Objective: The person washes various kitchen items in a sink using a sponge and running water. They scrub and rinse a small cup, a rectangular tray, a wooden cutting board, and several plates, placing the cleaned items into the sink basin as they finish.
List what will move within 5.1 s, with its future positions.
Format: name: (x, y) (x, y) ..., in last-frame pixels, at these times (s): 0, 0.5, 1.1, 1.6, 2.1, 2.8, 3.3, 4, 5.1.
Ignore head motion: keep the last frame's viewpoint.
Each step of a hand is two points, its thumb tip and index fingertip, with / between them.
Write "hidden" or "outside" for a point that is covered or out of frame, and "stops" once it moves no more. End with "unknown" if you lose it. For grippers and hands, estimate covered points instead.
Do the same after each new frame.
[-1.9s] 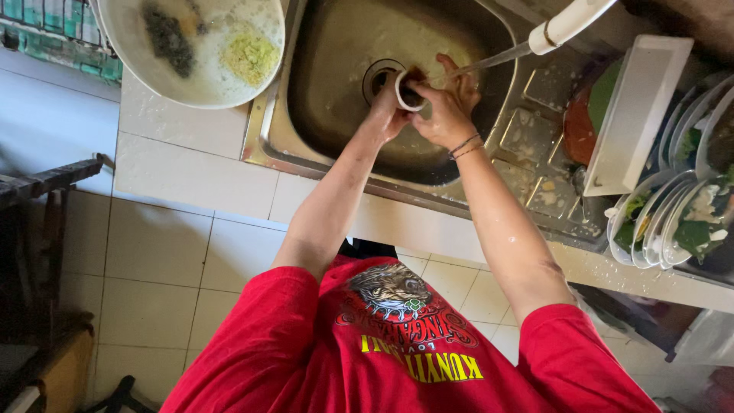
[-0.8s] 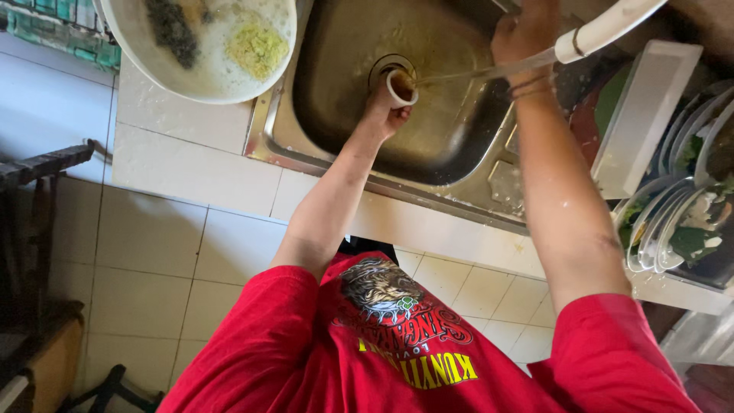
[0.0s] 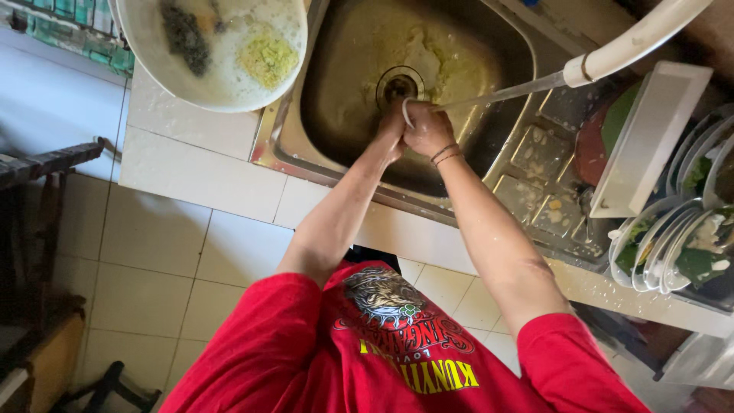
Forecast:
small white cup: (407, 112) (404, 111) (395, 110) (405, 120) (388, 108) (381, 117) (380, 130) (374, 133) hidden
yellow-green sponge: (267, 57) (267, 57) (267, 57) (267, 57) hidden hidden (409, 136) (399, 139) (569, 228)
white rectangular tray: (649, 140) (649, 140) (649, 140) (649, 140) (649, 140) hidden hidden hidden (635, 201)
blue tap handle: hidden (528, 1) outside outside stops
left hand: (403, 96)/(416, 100) (399, 99)/(413, 103) (390, 97)/(391, 103) (407, 109)/(402, 97) (369, 96)/(389, 105) (379, 115)/(386, 124) (368, 116)/(375, 127) (370, 116)/(378, 129) (615, 96)/(627, 79)
right hand: (410, 121)/(405, 114) (402, 118)/(399, 112) (562, 16)/(549, 5) (471, 26)/(468, 14) unknown

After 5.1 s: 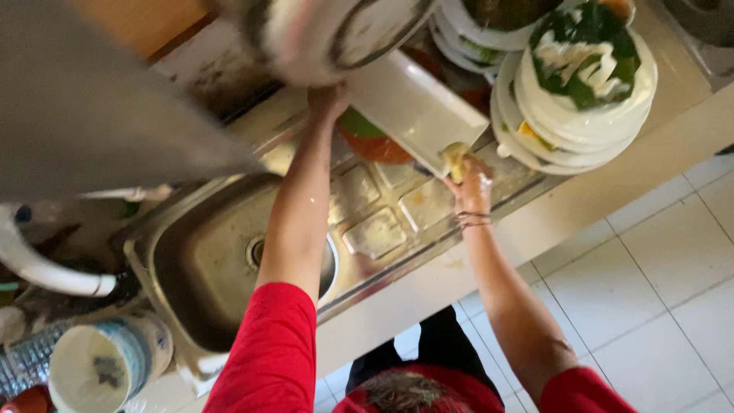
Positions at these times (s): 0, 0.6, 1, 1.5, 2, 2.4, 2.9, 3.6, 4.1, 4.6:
yellow-green sponge: (455, 159) (457, 173) (413, 231) (276, 276) (282, 279) (273, 269) (266, 306) (215, 356) (319, 299) (288, 354)
white rectangular tray: (413, 109) (401, 146) (335, 278) (252, 350) (257, 335) (245, 335) (279, 322) (275, 323) (270, 327) (276, 325)
left hand: (340, 72)/(331, 57) (312, 150)/(305, 150) (302, 312)/(299, 284) (277, 354)/(241, 332) (281, 342)/(241, 321) (274, 337)/(245, 306) (280, 326)/(248, 310) (261, 328)/(253, 311) (271, 332)/(244, 310) (259, 329)/(249, 312)
right hand: (469, 161)/(466, 157) (467, 172)/(461, 171) (429, 217)/(433, 207) (303, 274)/(306, 265) (318, 304)/(292, 291) (316, 263)/(302, 249) (305, 277)/(295, 270) (267, 341)/(256, 331) (342, 291)/(335, 288) (318, 325)/(312, 319)

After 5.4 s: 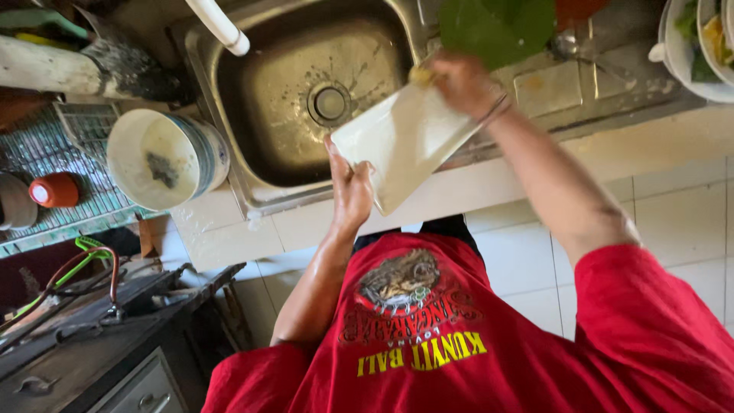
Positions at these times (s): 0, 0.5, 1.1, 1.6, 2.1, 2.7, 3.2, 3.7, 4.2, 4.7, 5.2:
yellow-green sponge: (422, 76) (381, 137) (296, 174) (427, 167) (461, 166) (537, 144) (582, 104) (561, 118) (504, 191) (560, 35) (504, 50)
white rectangular tray: (411, 135) (374, 131) (380, 132) (289, 123) (323, 99) (364, 92) stops
flat green banana leaf: (498, 25) (498, 25) (498, 25) (498, 25) (498, 25) (498, 25) (449, 20) (316, 260) hidden hidden hidden
metal spoon: (583, 56) (583, 56) (583, 56) (583, 56) (583, 56) (583, 56) (583, 56) hidden hidden hidden (496, 31)
left hand: (364, 165)/(336, 127) (318, 156)/(295, 142) (307, 178)/(298, 162) (241, 154)/(220, 157) (265, 126)/(258, 127) (338, 88)/(307, 75) (413, 45)/(402, 45) (329, 268)/(315, 266) (355, 165)/(339, 160) (399, 266)/(392, 258) (472, 173)/(468, 163)
right hand: (430, 78)/(422, 69) (399, 142)/(393, 133) (324, 185)/(316, 174) (431, 173)/(431, 164) (464, 176)/(463, 167) (537, 155)/(541, 145) (586, 112)/(595, 98) (565, 124)/(561, 108) (508, 192)/(503, 177) (571, 43)/(578, 25) (499, 63)/(507, 40)

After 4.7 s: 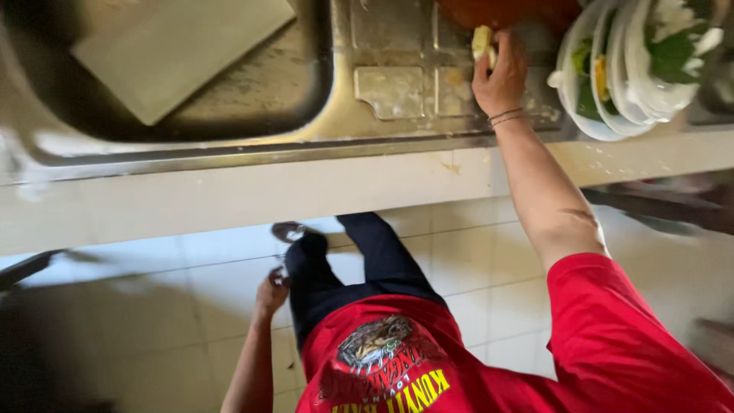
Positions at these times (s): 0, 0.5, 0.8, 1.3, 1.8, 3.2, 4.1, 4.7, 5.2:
yellow-green sponge: (483, 44) (423, 44) (376, 68) (434, 81) outside outside (546, 42) (509, 58) (509, 58)
metal spoon: hidden (431, 27) (401, 64) (346, 113) (346, 95) (363, 101) stops
round wooden cutting board: (510, 10) (510, 10) (510, 10) (510, 10) outside (506, 12) (535, 11) (517, 83) (517, 83)
small green bowl: (679, 55) (679, 55) (679, 55) (679, 55) (679, 55) (679, 55) (679, 55) (722, 100) (528, 191)
crumpled white tissue: hidden hidden hidden hidden (722, 87) (722, 87) (722, 87) (632, 101) (492, 174)
left hand: (289, 270)/(281, 260) (394, 164)/(390, 153) (373, 129)/(375, 112) (304, 135)/(311, 135) (318, 115)/(317, 107) (478, 120)/(433, 68) (495, 116)/(458, 61) (628, 140)/(623, 108) (514, 174)/(521, 157)
right hand: (491, 54)/(499, 37) (427, 56)/(437, 34) (403, 56)/(400, 48) (448, 54)/(446, 61) outside outside (592, 70)/(630, 25) (702, 133)/(712, 130) (539, 198)/(532, 194)

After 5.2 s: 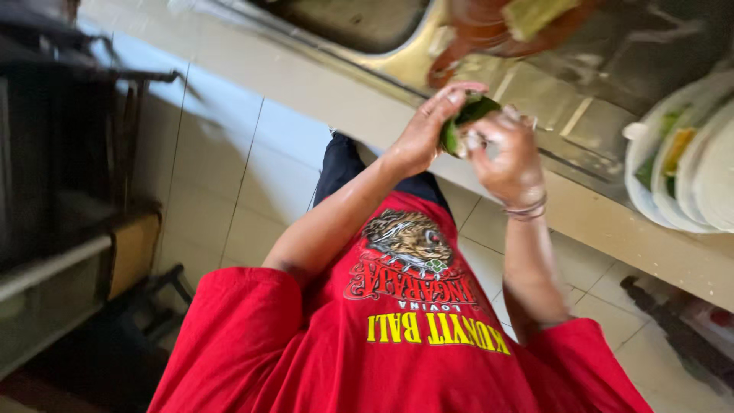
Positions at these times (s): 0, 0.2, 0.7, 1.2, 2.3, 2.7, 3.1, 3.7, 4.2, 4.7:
yellow-green sponge: (539, 11) (539, 11) (539, 11) (539, 11) (490, 102) (526, 95) (536, 73) (621, 144) (721, 170) (721, 170)
small green bowl: (468, 122) (385, 124) (219, 190) (248, 163) (465, 100) (485, 91) (514, 79) outside outside outside
left hand: (460, 95)/(482, 89) (334, 101)/(371, 92) (173, 184)/(187, 170) (195, 142)/(228, 131) (479, 61)/(498, 67) (508, 72)/(515, 54) (522, 99)/(552, 30) outside outside outside
right hand: (477, 137)/(473, 131) (449, 136)/(445, 130) (368, 145)/(364, 140) (470, 88)/(481, 76) (478, 112)/(474, 106) (500, 107)/(505, 94) (541, 104)/(551, 93) (603, 159)/(633, 139) outside outside

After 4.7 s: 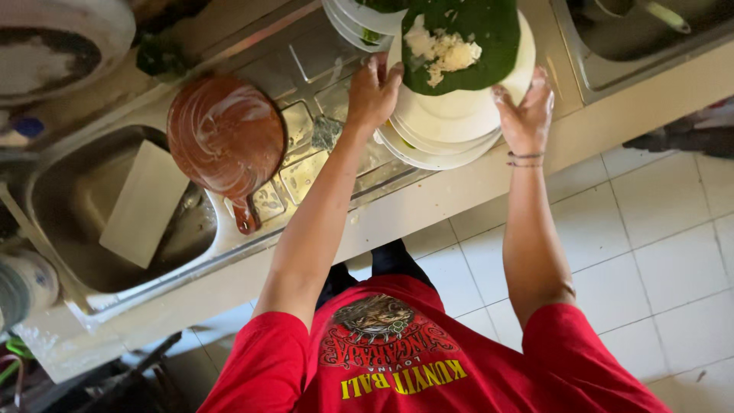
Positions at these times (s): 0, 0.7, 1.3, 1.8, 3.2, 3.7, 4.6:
yellow-green sponge: (327, 132) hidden hidden hidden (69, 318) (157, 294) hidden
round white plate: (461, 71) (294, 280) (281, 278) (278, 354) (213, 259) (193, 232) (213, 204)
banana leaf with leftover rice: (459, 44) (278, 258) (271, 260) hidden hidden hidden hidden
left hand: (398, 70)/(390, 62) (220, 332)/(227, 323) outside outside/(260, 401) (203, 318)/(195, 290) (196, 307)/(193, 296) (157, 232)/(163, 222)
right hand: (496, 90)/(521, 71) (323, 287)/(311, 283) (277, 275)/(278, 271) (283, 356)/(285, 338) (171, 303)/(153, 278) (191, 258)/(205, 240) (204, 222)/(232, 202)

